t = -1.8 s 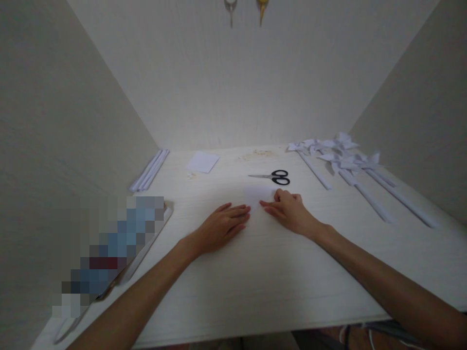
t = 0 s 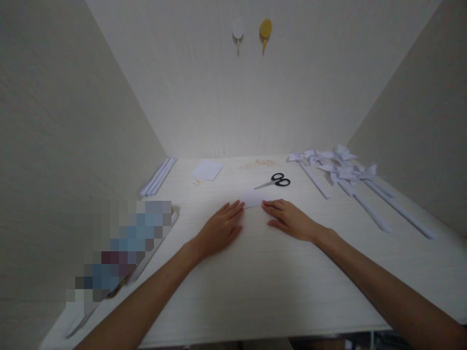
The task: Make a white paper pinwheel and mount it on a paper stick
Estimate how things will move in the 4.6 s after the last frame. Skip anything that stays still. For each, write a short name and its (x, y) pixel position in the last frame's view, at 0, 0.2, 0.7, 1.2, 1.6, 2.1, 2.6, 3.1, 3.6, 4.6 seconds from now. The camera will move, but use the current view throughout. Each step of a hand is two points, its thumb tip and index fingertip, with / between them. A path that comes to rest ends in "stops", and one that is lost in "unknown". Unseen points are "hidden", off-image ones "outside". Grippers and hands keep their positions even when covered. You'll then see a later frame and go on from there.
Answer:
white paper square: (252, 199) (252, 200) (252, 200) (251, 199) (252, 198) (252, 198) (252, 198) (249, 196) (246, 201) (245, 206)
left hand: (243, 229)/(248, 214) (257, 252)/(264, 226) (262, 240)/(260, 213) (240, 226)/(239, 211) (240, 227)/(240, 208) (240, 226)/(241, 209) (239, 226)/(240, 209) (242, 223)/(241, 205) (258, 232)/(256, 209) (228, 215)/(233, 204)
right hand: (268, 224)/(260, 208) (268, 225)/(260, 208) (267, 226)/(260, 208) (268, 224)/(260, 207) (262, 254)/(247, 225) (261, 233)/(253, 210) (277, 212)/(273, 198) (262, 227)/(260, 207) (260, 227)/(255, 211) (262, 223)/(258, 216)

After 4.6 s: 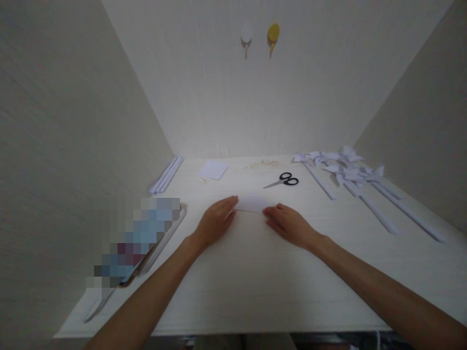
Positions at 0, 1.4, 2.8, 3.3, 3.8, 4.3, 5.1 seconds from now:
white paper square: (251, 204) (259, 205) (251, 221) (253, 223) (256, 222) (260, 226) (251, 232)
left hand: (234, 213)/(239, 202) (240, 205)/(243, 204) (245, 218)/(245, 199) (251, 226)/(251, 205) (256, 230)/(258, 209) (260, 236)/(265, 215) (253, 220)/(251, 220)
right hand: (268, 221)/(263, 215) (270, 225)/(262, 221) (270, 235)/(257, 233) (269, 236)/(261, 233) (268, 227)/(268, 229) (267, 223)/(270, 226) (269, 246)/(256, 244)

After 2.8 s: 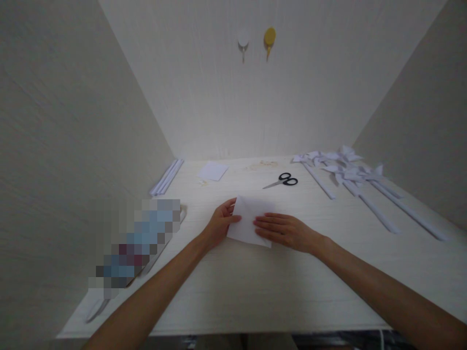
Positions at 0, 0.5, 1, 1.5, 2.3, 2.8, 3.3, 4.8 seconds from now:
white paper square: (250, 222) (252, 223) (255, 222) (259, 227) (250, 232) (250, 234) (255, 238) (261, 237)
left hand: (244, 219)/(244, 200) (250, 227)/(250, 206) (255, 230)/(257, 209) (259, 236)/(264, 215) (252, 220)/(250, 220) (247, 212)/(252, 210) (257, 221)/(263, 217) (263, 226)/(270, 219)
right hand: (269, 235)/(256, 233) (268, 236)/(260, 233) (266, 227)/(267, 229) (266, 223)/(270, 227) (268, 245)/(255, 244) (267, 246)/(256, 246) (263, 231)/(263, 234) (263, 220)/(267, 229)

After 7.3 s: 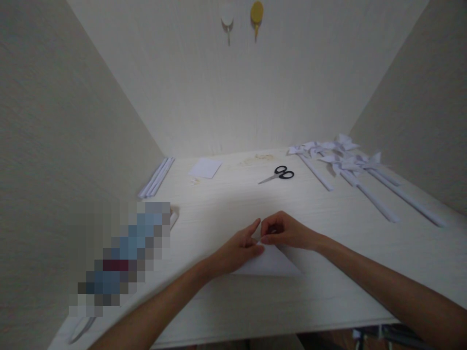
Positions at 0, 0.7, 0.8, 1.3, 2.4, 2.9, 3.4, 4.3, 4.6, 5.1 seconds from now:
white paper square: (266, 261) (263, 226) (266, 227) (266, 231) (256, 217) (250, 213) stops
left hand: (266, 249)/(259, 220) (252, 224)/(262, 210) (261, 237)/(271, 222) (263, 253)/(272, 230) (250, 231)/(258, 213) (242, 218)/(246, 203) (262, 268)/(270, 237) (239, 211)/(239, 197) (243, 227)/(249, 214) (240, 217)/(247, 212)
right hand: (261, 242)/(267, 242) (268, 212)/(271, 217) (268, 212)/(270, 217) (268, 214)/(270, 218) (266, 214)/(255, 206) (265, 222)/(252, 214) stops

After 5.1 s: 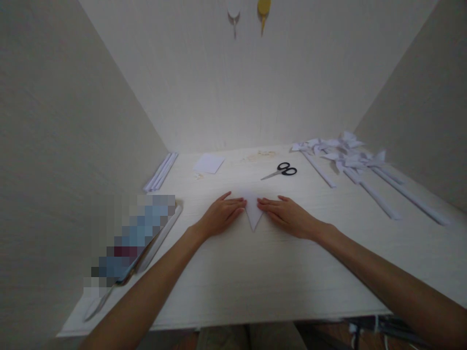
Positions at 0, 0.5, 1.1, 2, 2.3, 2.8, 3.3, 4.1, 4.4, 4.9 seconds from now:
white paper square: (252, 208) (250, 205) (252, 207) (251, 203) (251, 204) (251, 203) (252, 201) (247, 198) (247, 196) (250, 204)
left hand: (243, 211)/(249, 206) (237, 199)/(237, 185) (244, 206)/(250, 202) (249, 200)/(246, 187) (249, 200)/(247, 187) (247, 199)/(247, 191) (249, 217)/(254, 208) (249, 219)/(254, 209) (248, 219)/(254, 208) (249, 217)/(250, 199)
right hand: (268, 214)/(255, 208) (268, 213)/(255, 207) (268, 213)/(254, 208) (267, 213)/(254, 206) (266, 213)/(254, 206) (266, 213)/(254, 206) (260, 208)/(251, 202) (242, 195)/(241, 183) (248, 192)/(241, 183) (251, 191)/(244, 181)

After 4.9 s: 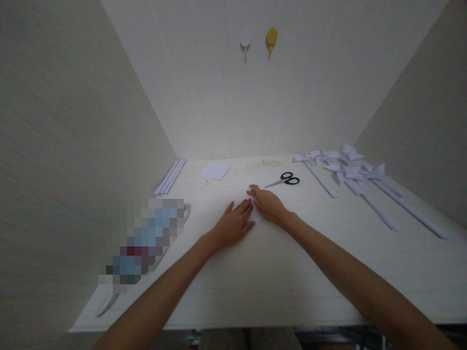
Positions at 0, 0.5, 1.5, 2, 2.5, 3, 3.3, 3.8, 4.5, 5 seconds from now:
white paper square: (255, 210) (253, 209) (253, 207) (247, 204) (246, 203) (242, 208) (244, 212) (244, 214) (246, 221) (248, 203)
left hand: (253, 223)/(255, 205) (249, 236)/(257, 221) (249, 227)/(255, 215) (250, 224)/(257, 217) (247, 219)/(250, 214) (239, 216)/(237, 204) (239, 219)/(237, 206) (240, 221)/(238, 209) (240, 212)/(239, 214) (245, 208)/(242, 210)
right hand: (256, 198)/(249, 188) (256, 197)/(250, 189) (256, 198)/(249, 192) (251, 201)/(242, 192) (248, 198)/(241, 191) (251, 217)/(246, 203) (250, 225)/(246, 204) (251, 227)/(246, 207) (249, 219)/(250, 216) (251, 203)/(254, 203)

